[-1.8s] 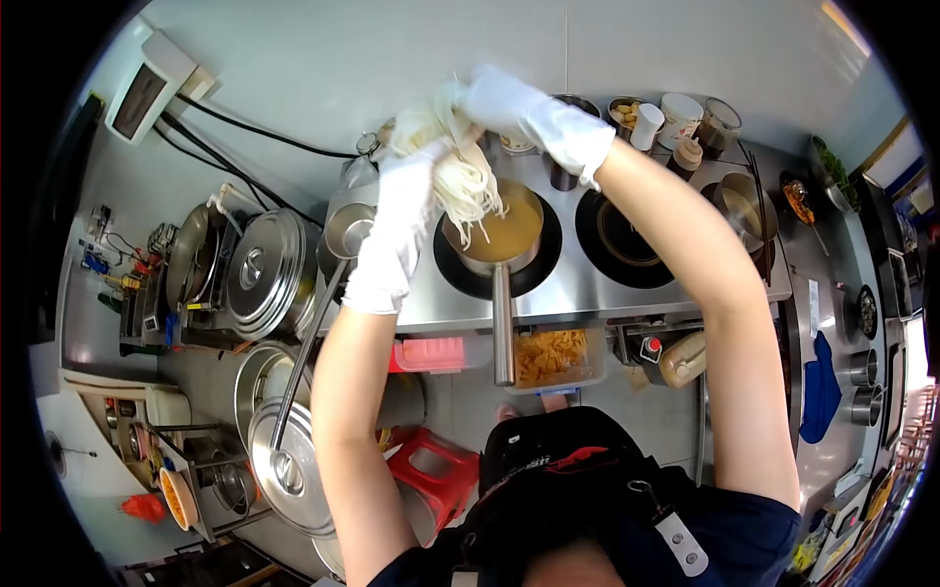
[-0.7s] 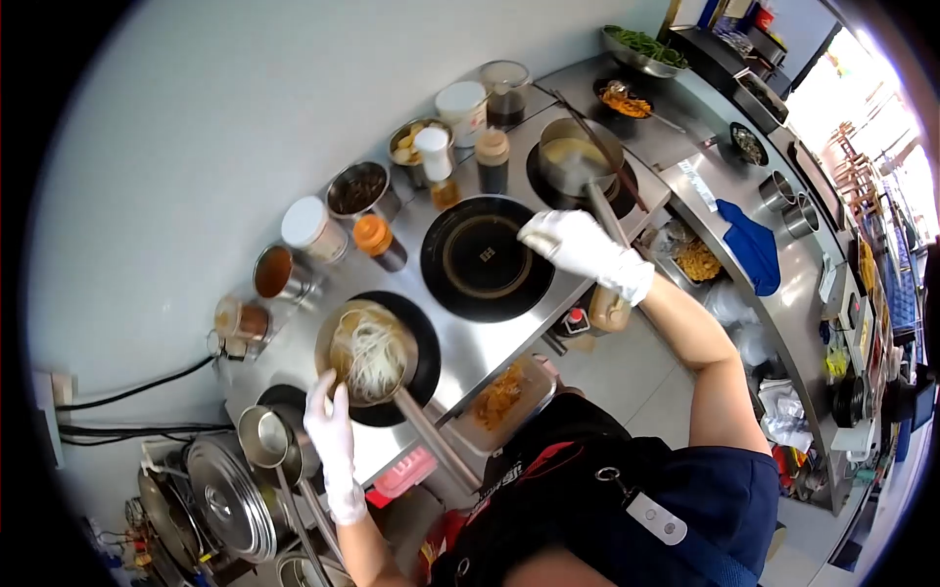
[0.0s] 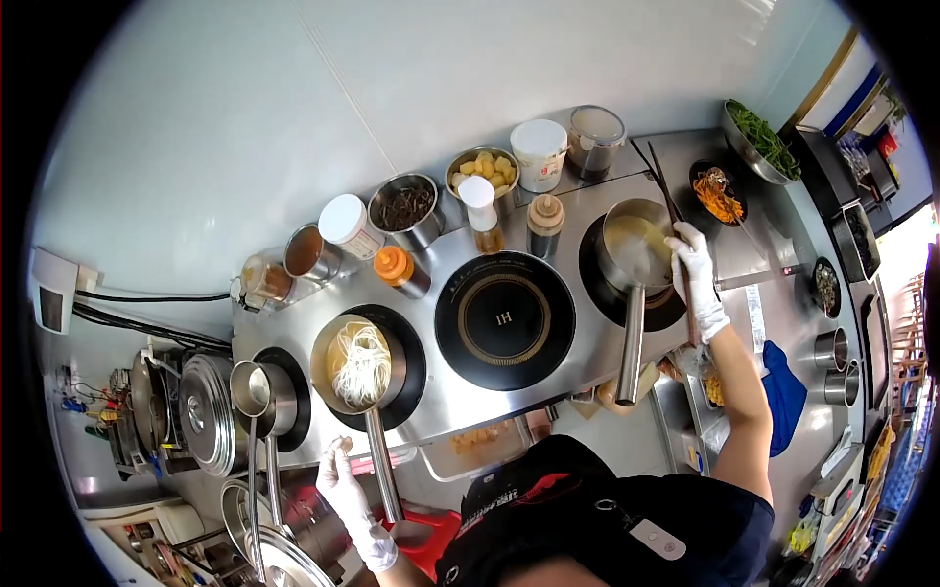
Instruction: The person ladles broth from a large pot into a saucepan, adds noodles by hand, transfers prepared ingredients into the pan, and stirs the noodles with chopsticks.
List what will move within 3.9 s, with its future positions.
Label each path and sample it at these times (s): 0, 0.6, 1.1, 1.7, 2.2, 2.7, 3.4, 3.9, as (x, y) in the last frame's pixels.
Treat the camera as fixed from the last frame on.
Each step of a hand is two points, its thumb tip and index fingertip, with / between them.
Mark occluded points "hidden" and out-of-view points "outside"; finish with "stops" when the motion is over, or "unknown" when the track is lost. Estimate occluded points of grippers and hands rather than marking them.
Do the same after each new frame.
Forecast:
long dark wooden chopsticks: (674, 220) (590, 166) (595, 160) (377, 344) (457, 213) (461, 211) (445, 240) (453, 238)
yellow tofu puff: hidden hidden (502, 147) (332, 361) (331, 352) stops
left hand: (340, 449)/(341, 440) (376, 423)/(379, 419) (380, 427)/(380, 419) (342, 468)/(341, 459) (319, 468)/(320, 461) (321, 473)/(321, 465) (325, 471)/(326, 463) (328, 470)/(330, 462)
right hand: (675, 250)/(673, 236) (571, 165)/(568, 159) (587, 157)/(585, 151) (374, 349)/(368, 342) (432, 212)/(429, 203) (421, 207)/(425, 207) (411, 223)/(409, 221) (411, 226)/(407, 222)

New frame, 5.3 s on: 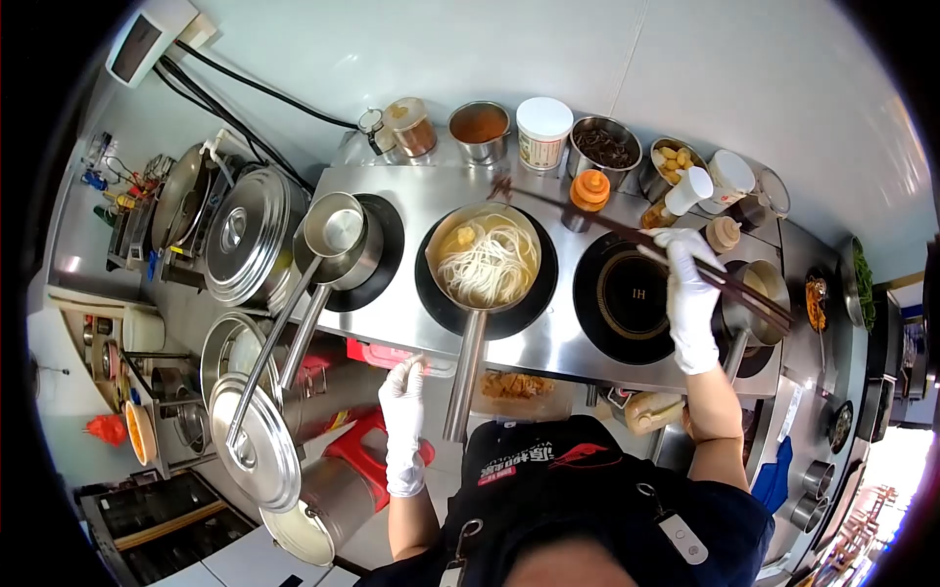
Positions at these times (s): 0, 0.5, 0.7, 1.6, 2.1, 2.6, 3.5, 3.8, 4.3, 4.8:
long dark wooden chopsticks: (654, 245) (636, 250) (720, 225) (749, 204) (696, 243) (667, 354) (791, 415) (798, 329) (798, 319) (818, 334)
black bowl of orange strips: (817, 302) (817, 302) (817, 302) (817, 302) (817, 302) (817, 302) (817, 302) (817, 302) (818, 305) (831, 341)
perforated metal serving spoon: (821, 331) (821, 331) (821, 331) (821, 331) (821, 331) (821, 331) (821, 331) (830, 327) (854, 341) (850, 386)
left hand: (418, 367)/(421, 358) (413, 374)/(416, 364) (418, 370)/(421, 362) (480, 367)/(482, 359) (434, 364)/(437, 354) (461, 348)/(469, 347) (818, 362)/(816, 368) (811, 319)/(804, 323) (809, 312)/(806, 315) (824, 335)/(821, 336)
right hand: (671, 243)/(661, 244) (640, 237)/(629, 235) (718, 213)/(713, 201) (733, 183)/(729, 179) (701, 233)/(692, 224) (631, 324)/(625, 312) (813, 380)/(813, 381) (830, 349)/(831, 346) (848, 370)/(851, 361) (843, 429)/(848, 415)

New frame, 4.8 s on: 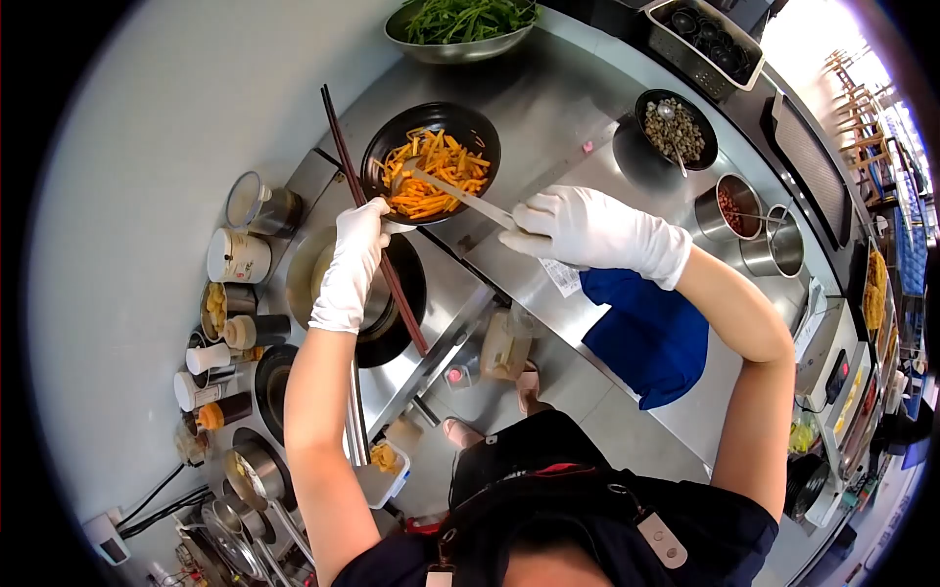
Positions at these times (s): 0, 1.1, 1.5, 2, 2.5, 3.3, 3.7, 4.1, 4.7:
long dark wooden chopsticks: (370, 223) (382, 249) (381, 255) (414, 254) (414, 257) (406, 265) (401, 268) (402, 271) (396, 277)
black bowl of orange strips: (430, 163) (451, 177) (449, 184) (471, 192) (473, 199) (467, 205) (463, 205) (461, 209) (452, 210)
perforated metal serving spoon: (458, 195) (521, 180) (515, 175) (541, 195) (557, 184) (550, 188) (553, 182) (540, 184) (546, 166)
left hand: (384, 204)/(385, 208) (396, 220)/(396, 234) (399, 233)/(397, 241) (431, 234)/(430, 244) (436, 241)/(437, 251) (425, 246)/(421, 259) (422, 251)/(418, 260) (421, 256)/(419, 263) (412, 257)/(409, 267)
right hand: (554, 242)/(512, 230) (601, 261)/(570, 240) (598, 259)/(566, 241) (566, 227)/(562, 217) (595, 161)/(585, 179) (602, 162)/(587, 180) (605, 165)/(588, 180) (581, 193)/(567, 198) (595, 154)/(576, 168)

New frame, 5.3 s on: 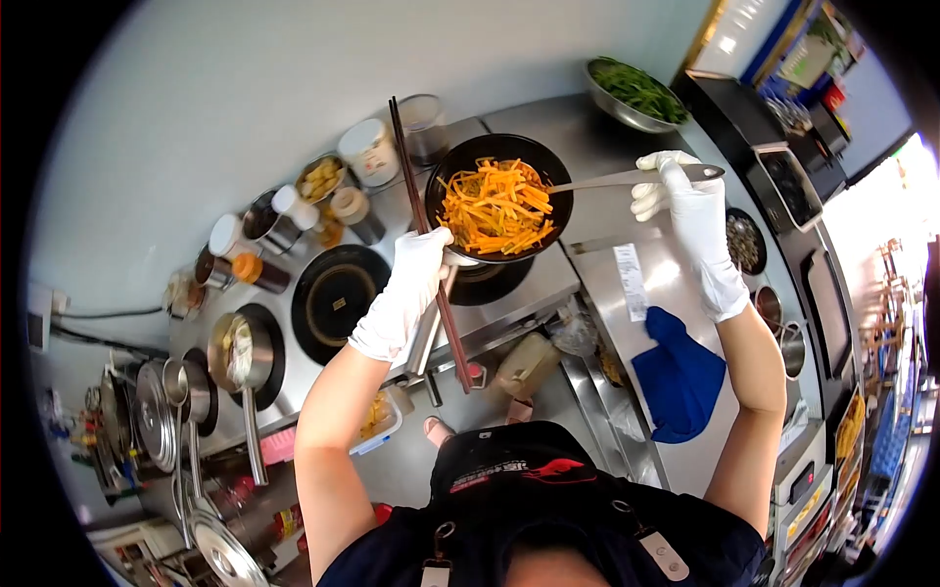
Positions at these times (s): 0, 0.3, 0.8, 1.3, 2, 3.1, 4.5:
long dark wooden chopsticks: (427, 245) (294, 331) (234, 457) (247, 472) (295, 312) (541, 221) (322, 349)
black bowl of orange strips: (498, 200) (325, 286) (229, 417) (237, 435) (333, 243) (585, 175) (552, 164)
perforated metal serving spoon: (595, 183) (464, 206) (250, 268) (247, 320) (407, 262) (612, 177) (612, 177)
scoop of orange vegetable strips: (507, 188) (354, 259) (206, 321) (244, 353) stops
left hand: (447, 235)/(447, 239) (310, 321)/(312, 323) (242, 449)/(246, 451) (254, 466)/(257, 467) (306, 292)/(306, 294) (552, 192)/(546, 201) (286, 370)/(307, 348)
right hand: (662, 156)/(642, 167) (434, 179)/(424, 199) (177, 291)/(183, 298) (218, 360)/(212, 356) (398, 305)/(397, 265) (742, 357)/(751, 345) (315, 358)/(310, 338)

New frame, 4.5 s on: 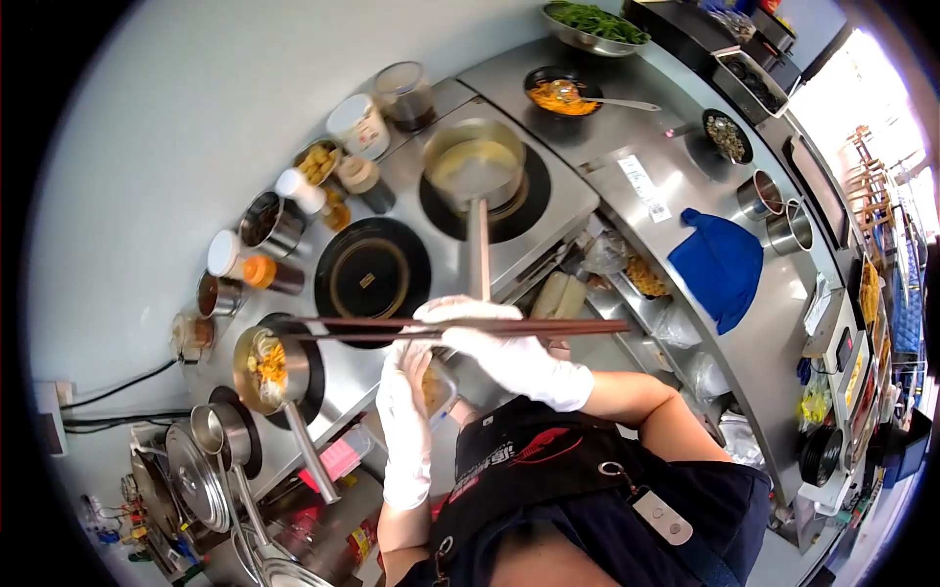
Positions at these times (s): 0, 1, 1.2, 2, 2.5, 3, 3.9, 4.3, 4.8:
long dark wooden chopsticks: (455, 327) (255, 381) (255, 377) (258, 381) (263, 384) (249, 382) (254, 396) (255, 398) (255, 410)
long-handled steel saucepan: (270, 368) (266, 374) (262, 376) (273, 361) (258, 392) (255, 400) stops
left hand: (394, 369)/(399, 335) (325, 473)/(320, 465) (322, 475)/(316, 467) (349, 465)/(354, 452) (317, 484)/(323, 473) (306, 489)/(317, 479) (355, 418)/(351, 415) (350, 447)/(353, 435) (317, 491)/(320, 481)
right hand: (451, 340)/(432, 321) (250, 390)/(245, 388) (248, 389)/(247, 386) (250, 394)/(246, 390) (257, 400)/(252, 394) (244, 402)/(242, 395) (248, 411)/(247, 402) (247, 411)/(246, 404) (246, 422)/(244, 417)

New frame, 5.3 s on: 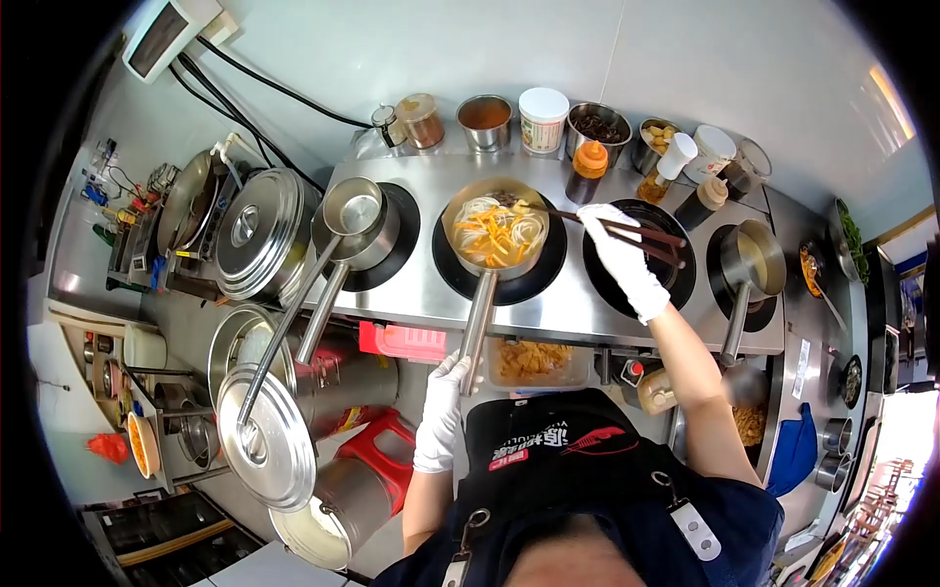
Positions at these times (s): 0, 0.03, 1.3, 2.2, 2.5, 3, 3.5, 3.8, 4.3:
long dark wooden chopsticks: (609, 230) (606, 231) (551, 250) (589, 244) (589, 247) (585, 248) (591, 245) (600, 243) (568, 239)
left hand: (465, 358)/(472, 351) (465, 358)/(472, 351) (464, 360)/(471, 353) (408, 386)/(424, 380) outside outside (371, 400)/(401, 411) (377, 400)/(390, 394) (410, 376)/(420, 370)
right hand: (586, 219)/(582, 215) (583, 222)/(580, 219) (530, 246)/(526, 237) (565, 237)/(563, 229) (565, 236)/(559, 232) (560, 241)/(558, 232) (571, 234)/(568, 230) (579, 232)/(576, 227) (548, 233)/(546, 223)

